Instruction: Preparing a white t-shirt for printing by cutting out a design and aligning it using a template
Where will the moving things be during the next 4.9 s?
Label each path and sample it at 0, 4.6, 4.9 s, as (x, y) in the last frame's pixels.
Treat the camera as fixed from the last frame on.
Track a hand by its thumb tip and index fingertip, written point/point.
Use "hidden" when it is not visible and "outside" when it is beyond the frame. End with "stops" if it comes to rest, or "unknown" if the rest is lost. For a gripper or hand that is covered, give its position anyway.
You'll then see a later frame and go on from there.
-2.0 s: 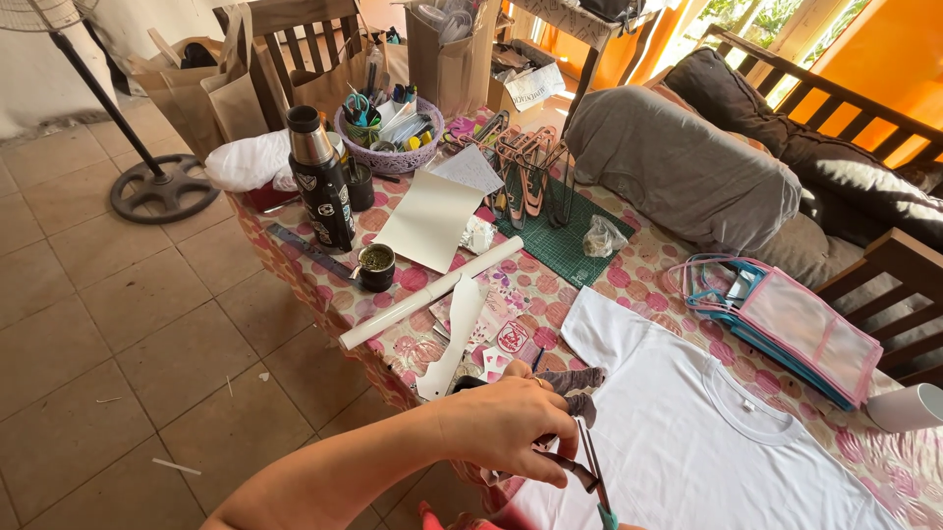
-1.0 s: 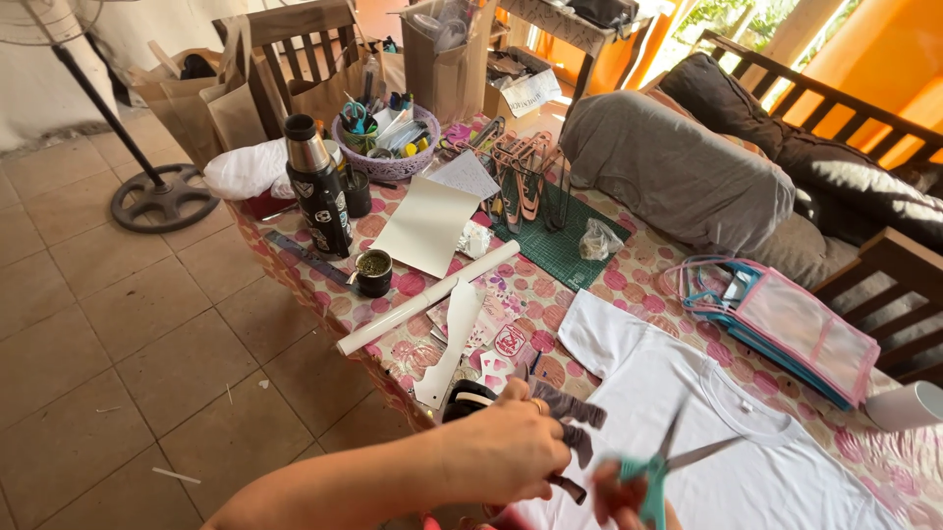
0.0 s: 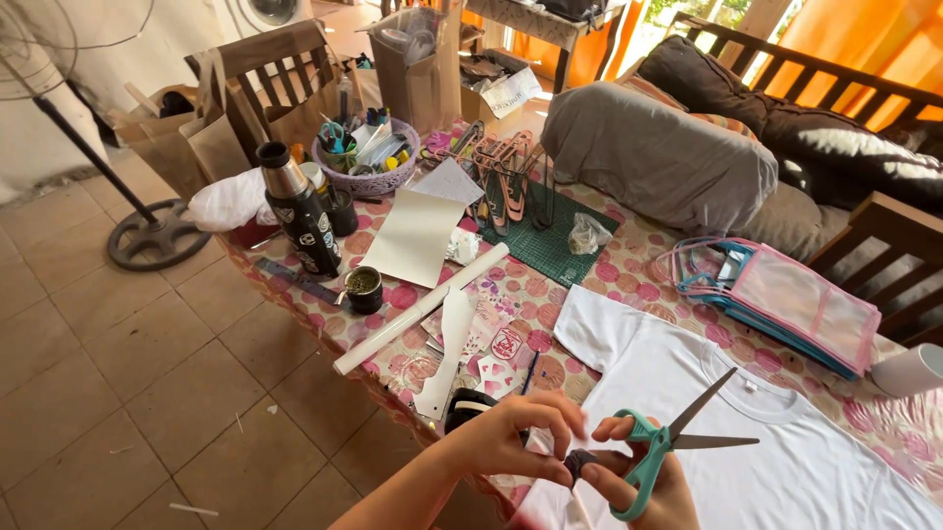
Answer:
teal-handled scissors: (667, 439) (636, 454) (665, 428)
photo cutout of a couple: (578, 465) (540, 462) (555, 452)
left hand: (568, 482)/(555, 456) (571, 469)/(543, 437) (576, 478)/(567, 428)
right hand: (587, 473)/(615, 439) (613, 512)/(595, 482) (586, 471)/(598, 429)

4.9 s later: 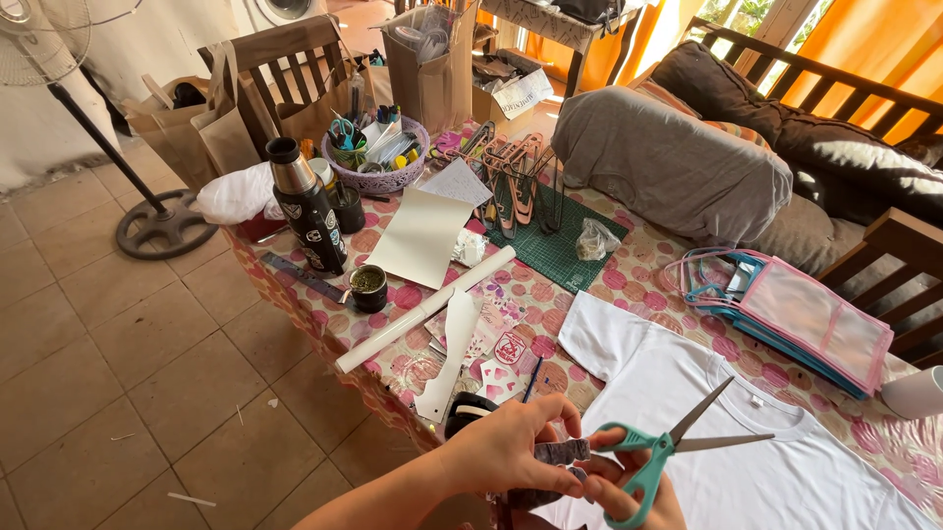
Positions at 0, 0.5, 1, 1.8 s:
teal-handled scissors: (670, 443) (675, 439) (700, 449) (681, 452)
photo cutout of a couple: (557, 464) (559, 483) (556, 482) (556, 474)
left hand: (579, 493)/(571, 440) (578, 459)/(561, 464) (579, 453)/(555, 462) (583, 447)/(561, 451)
right hand: (588, 484)/(601, 441) (589, 468)/(610, 435) (609, 472)/(627, 447) (599, 482)/(617, 450)

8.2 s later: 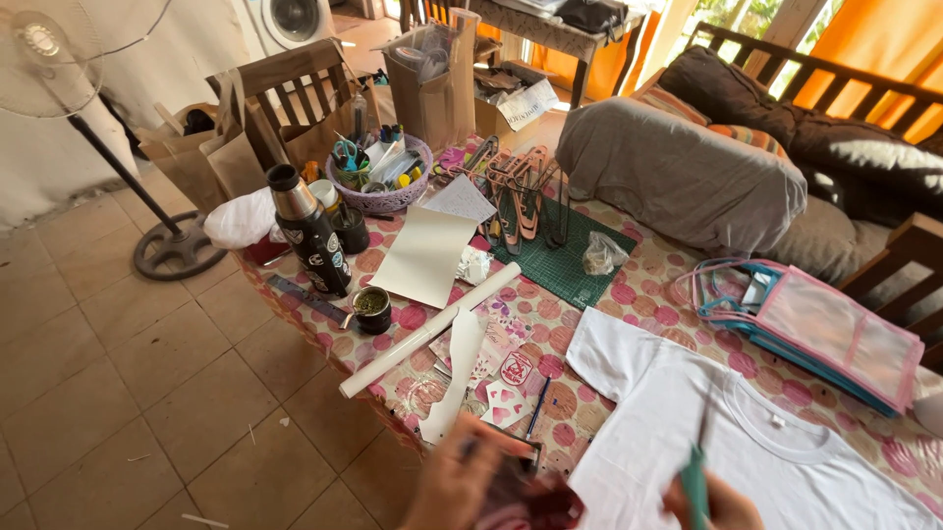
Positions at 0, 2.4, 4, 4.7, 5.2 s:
teal-handled scissors: (695, 464) (550, 433) stops
photo cutout of a couple: (519, 493) (480, 351) stops
left hand: (502, 434)/(512, 446) (507, 380)/(512, 364) outside (636, 505)/(634, 507) (651, 464)/(640, 435)
right hand: (663, 491)/(670, 501) outside outside outside outside

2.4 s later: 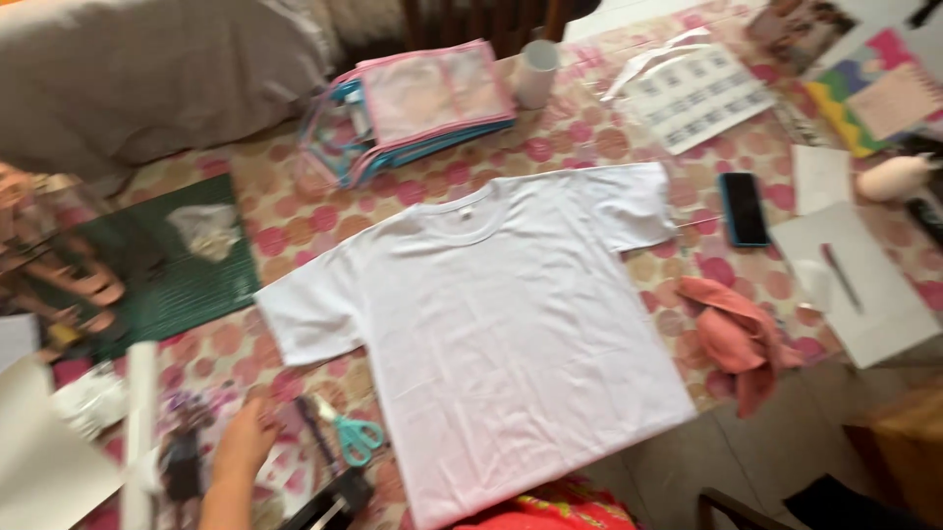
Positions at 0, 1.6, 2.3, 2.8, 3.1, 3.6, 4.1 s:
clear collar alignment template: hidden (727, 144) (550, 361) (516, 321) (506, 292) (496, 279) (495, 275)
left hand: (283, 424)/(272, 406) (569, 383)/(535, 365) (452, 399)/(454, 396) (438, 341)/(414, 328) (431, 323)/(406, 307) (424, 306)/(398, 284) (441, 324)/(421, 300)
right hand: outside/(583, 493) (786, 162)/(760, 163) (625, 341)/(652, 288) (585, 301)/(597, 270) (563, 277)/(580, 248) (554, 264)/(567, 235) (553, 288)/(562, 252)

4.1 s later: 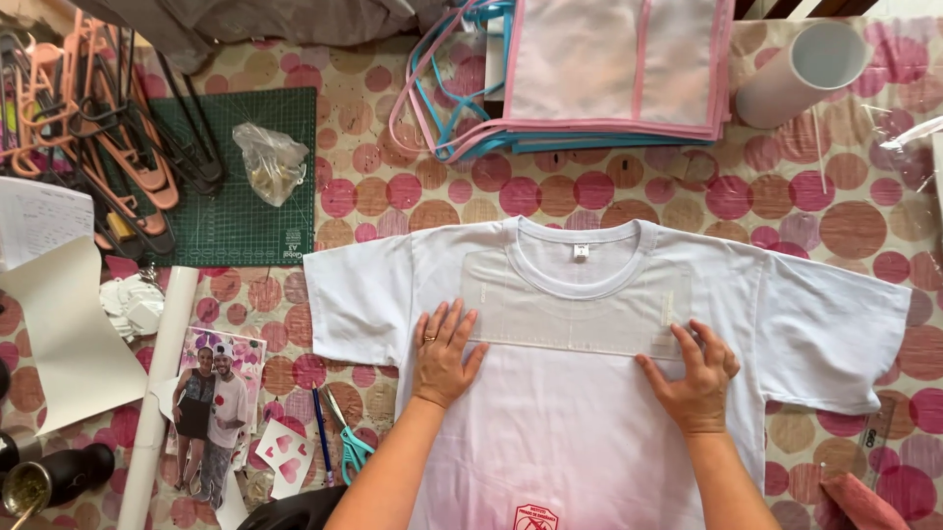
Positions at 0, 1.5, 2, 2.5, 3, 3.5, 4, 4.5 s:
left hand: (487, 347)/(476, 312) (468, 333)/(472, 316) stops

